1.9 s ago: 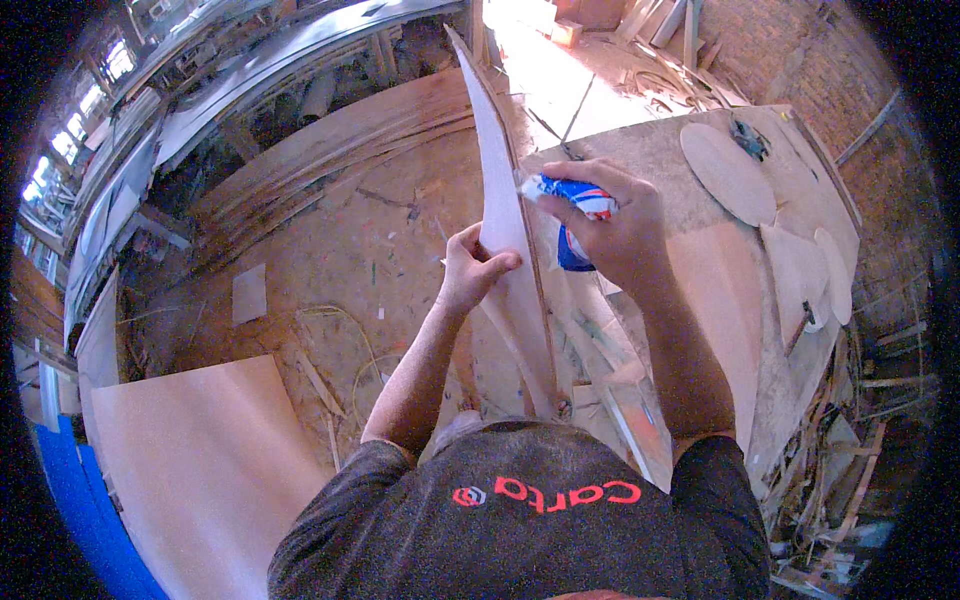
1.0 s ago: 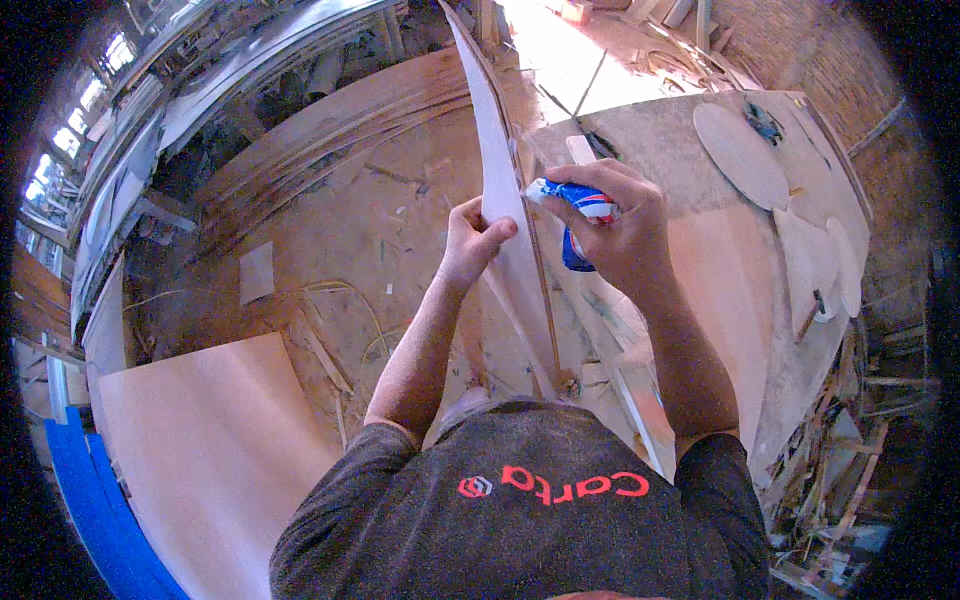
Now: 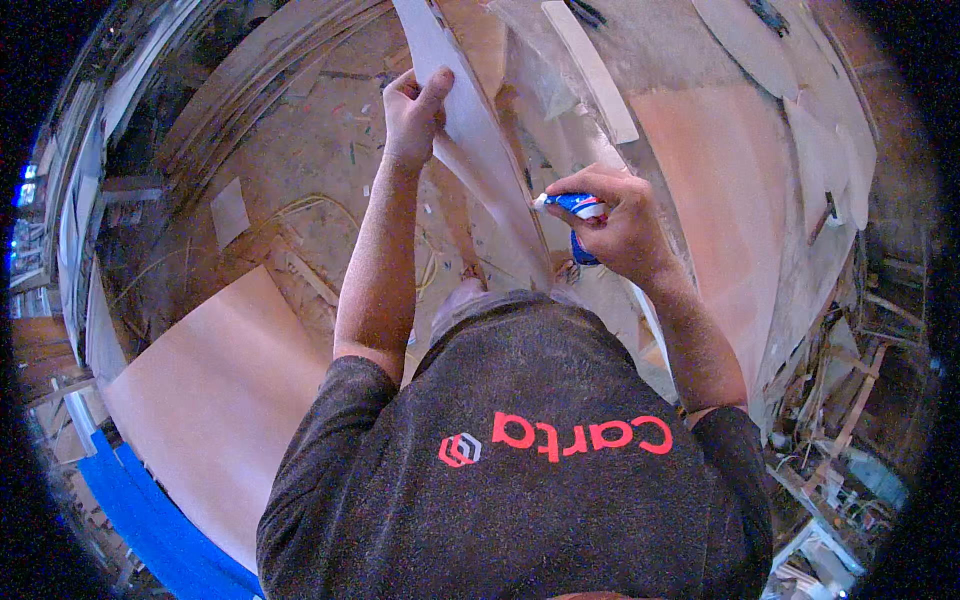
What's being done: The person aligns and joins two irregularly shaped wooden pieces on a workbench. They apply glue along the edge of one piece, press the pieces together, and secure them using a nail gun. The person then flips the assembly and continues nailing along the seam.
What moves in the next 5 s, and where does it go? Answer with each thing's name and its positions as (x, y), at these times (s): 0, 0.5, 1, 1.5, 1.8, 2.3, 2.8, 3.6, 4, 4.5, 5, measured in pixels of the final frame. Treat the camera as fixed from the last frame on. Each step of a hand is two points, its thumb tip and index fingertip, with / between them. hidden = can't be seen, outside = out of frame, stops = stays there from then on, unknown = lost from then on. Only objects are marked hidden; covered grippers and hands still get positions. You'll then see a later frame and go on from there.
pale curved three-pointed plywood piece: (471, 123) (458, 137) (346, 173) (353, 175) (500, 127) (781, 253) (808, 314) (773, 322) (770, 278) (773, 265) (769, 257)
blue and white glue pouch: (579, 214) (578, 264) (606, 263) (637, 13) stops
large reddish triangular plywood sheet: (720, 187) (720, 187) (720, 187) (720, 187) (720, 187) (720, 187) (720, 187) (738, 248) (718, 247) (688, 226) (688, 226)
left hand: (448, 71)/(449, 84) (428, 73)/(435, 93) (277, 140)/(298, 137) (290, 128)/(305, 123) (464, 52)/(483, 51) (710, 213)/(712, 192) (735, 247)/(745, 235) (731, 288)/(744, 276) (735, 272)/(750, 256) (740, 271)/(761, 261) (733, 277)/(752, 269)
right hand: (561, 210)/(559, 192) (572, 268)/(563, 253) (593, 228)/(596, 225) (532, 160)/(528, 165) (581, 228)/(563, 237) (763, 348)/(752, 349) (769, 373)/(761, 380) (749, 400)/(745, 407) (745, 348)/(745, 348) (724, 341)/(750, 318) (717, 344)/(743, 320)

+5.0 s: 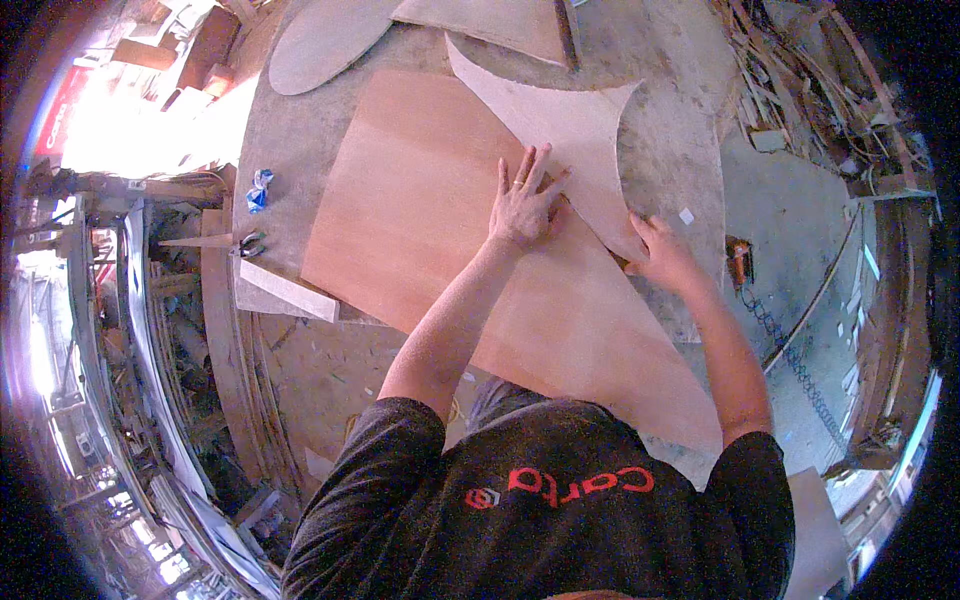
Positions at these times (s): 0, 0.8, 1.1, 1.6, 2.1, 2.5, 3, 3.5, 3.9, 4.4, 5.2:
left hand: (562, 207)/(569, 171) (559, 209)/(560, 171) (563, 207)/(560, 166) (564, 204)/(554, 161) (562, 201)/(552, 162) (561, 200)/(552, 163) (572, 203)/(555, 164) (577, 206)/(562, 165) (546, 193)/(534, 150) (538, 188)/(534, 150) (550, 195)/(548, 155)
right hand: (629, 274)/(633, 212) (625, 268)/(632, 212) (623, 262)/(629, 206) (616, 255)/(621, 199) (615, 253)/(621, 197) (616, 254)/(619, 197) (607, 169)/(623, 138) (574, 118)/(595, 76) (583, 116)/(590, 70) (579, 120)/(591, 82) (595, 128)/(597, 88)

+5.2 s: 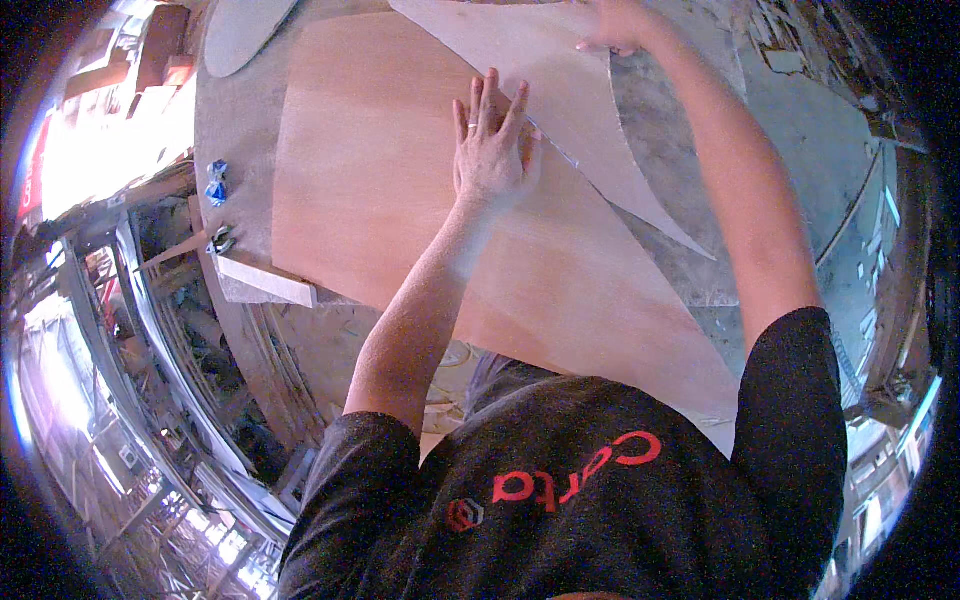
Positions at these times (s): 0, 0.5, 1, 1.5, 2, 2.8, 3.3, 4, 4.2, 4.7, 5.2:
left hand: (533, 132)/(524, 83) (529, 133)/(523, 93) (532, 135)/(523, 93) (532, 132)/(523, 91) (532, 137)/(530, 104) (544, 151)/(531, 111) (547, 151)/(517, 95) (542, 142)/(514, 92) (554, 144)/(524, 92) (420, 369)/(399, 357) (421, 397)/(424, 399)
right hand: (584, 44)/outside (581, 50)/(581, 14) (632, 174)/(624, 98) (643, 216)/(639, 155) (650, 223)/(644, 164) (656, 231)/(648, 170) (657, 243)/(649, 178) (619, 217)/(610, 195) (624, 210)/(616, 190) (620, 199)/(625, 172) (363, 326)/(359, 312)

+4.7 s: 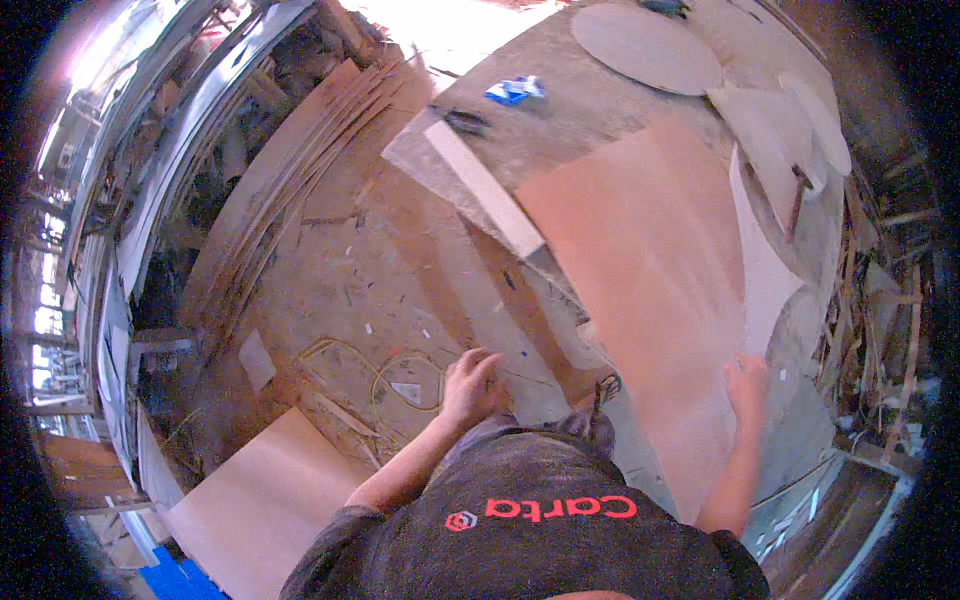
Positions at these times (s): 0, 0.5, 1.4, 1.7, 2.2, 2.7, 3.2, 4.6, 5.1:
left hand: (501, 382)/(500, 357) (390, 405)/(388, 408) (365, 228)/(363, 235) (395, 237)/(390, 241) (473, 332)/(465, 327) (555, 425)/(547, 414) (599, 497)/(593, 486) outside (622, 591)/(615, 594)
right hand: (725, 369)/(736, 357) (517, 307)/(519, 295) (410, 285)/(419, 282) (424, 442)/(431, 443) (390, 476)/(391, 470) (417, 538)/(419, 532) (489, 594)/(488, 589) (807, 506)/(802, 504) (817, 529)/(811, 528)

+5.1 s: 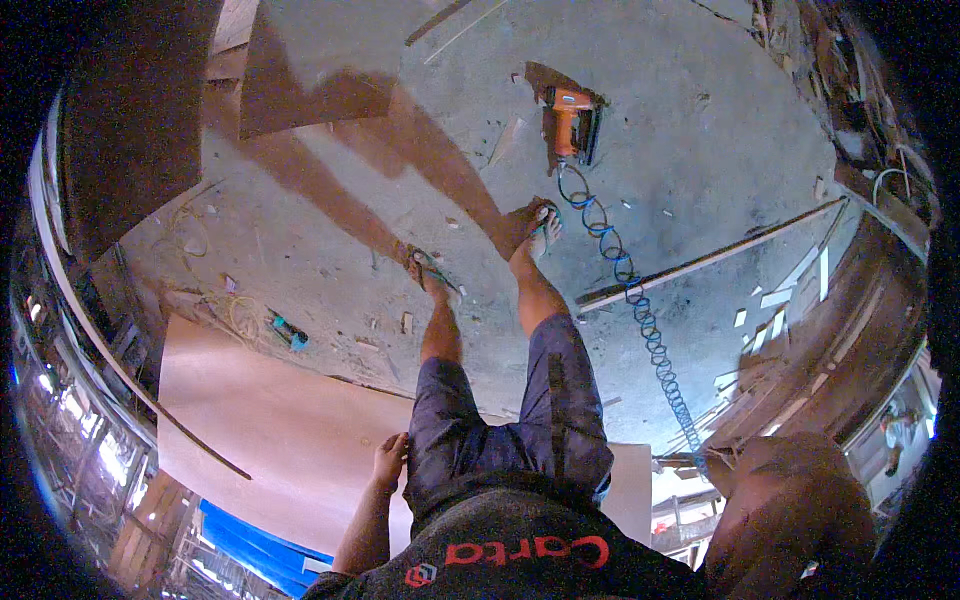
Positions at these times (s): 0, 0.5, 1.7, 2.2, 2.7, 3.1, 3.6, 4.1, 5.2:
orange pneumatic nail gun: (571, 123) (571, 123) (571, 123) (571, 123) (588, 118) (613, 206) (738, 295) (302, 479) hidden
left hand: (404, 434)/(410, 436) (394, 441)/(400, 444) (404, 428)/(406, 430) (420, 469)/(418, 471) (460, 502)/(456, 500) (448, 463)/(447, 463) (357, 436)/(357, 433) (197, 398)/(193, 396) unknown
right hand: (787, 511)/(767, 485) (638, 471)/(570, 421) unknown

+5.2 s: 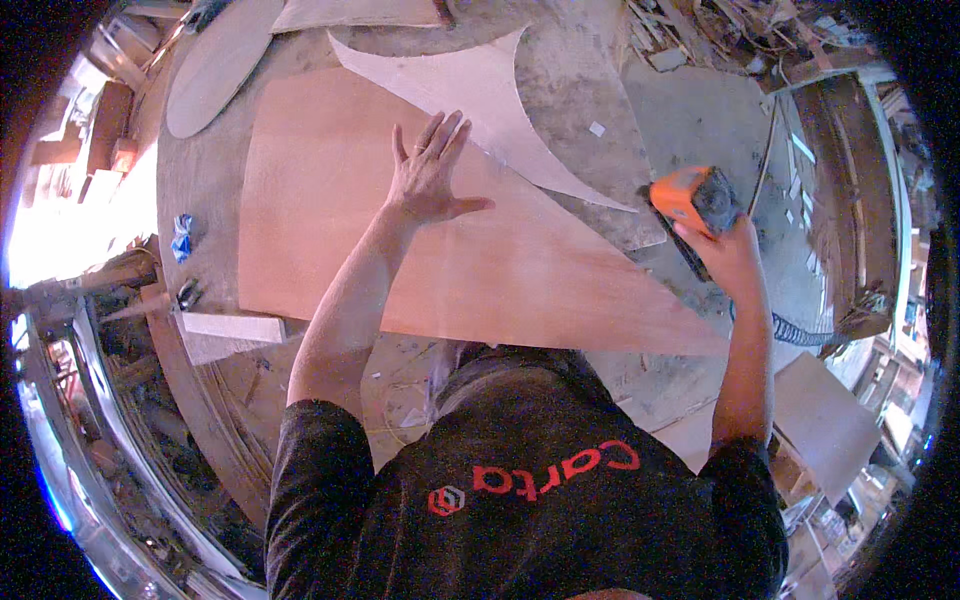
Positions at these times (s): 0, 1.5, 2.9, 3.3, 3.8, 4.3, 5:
orange pneumatic nail gun: (691, 210) (540, 165) (557, 145) (501, 115) (496, 113) (488, 117) (457, 85)
left hand: (487, 207)/(466, 124) (494, 205)/(496, 137) (434, 128)/(415, 84) (400, 78)/(393, 52) (393, 74)/(395, 62) stops
right hand: (680, 229)/(692, 202) (550, 196)/(565, 173) (561, 172)/(581, 149) (508, 146)/(526, 117) (504, 144)/(513, 117) (500, 145)/(508, 120) (461, 109)/(471, 88)

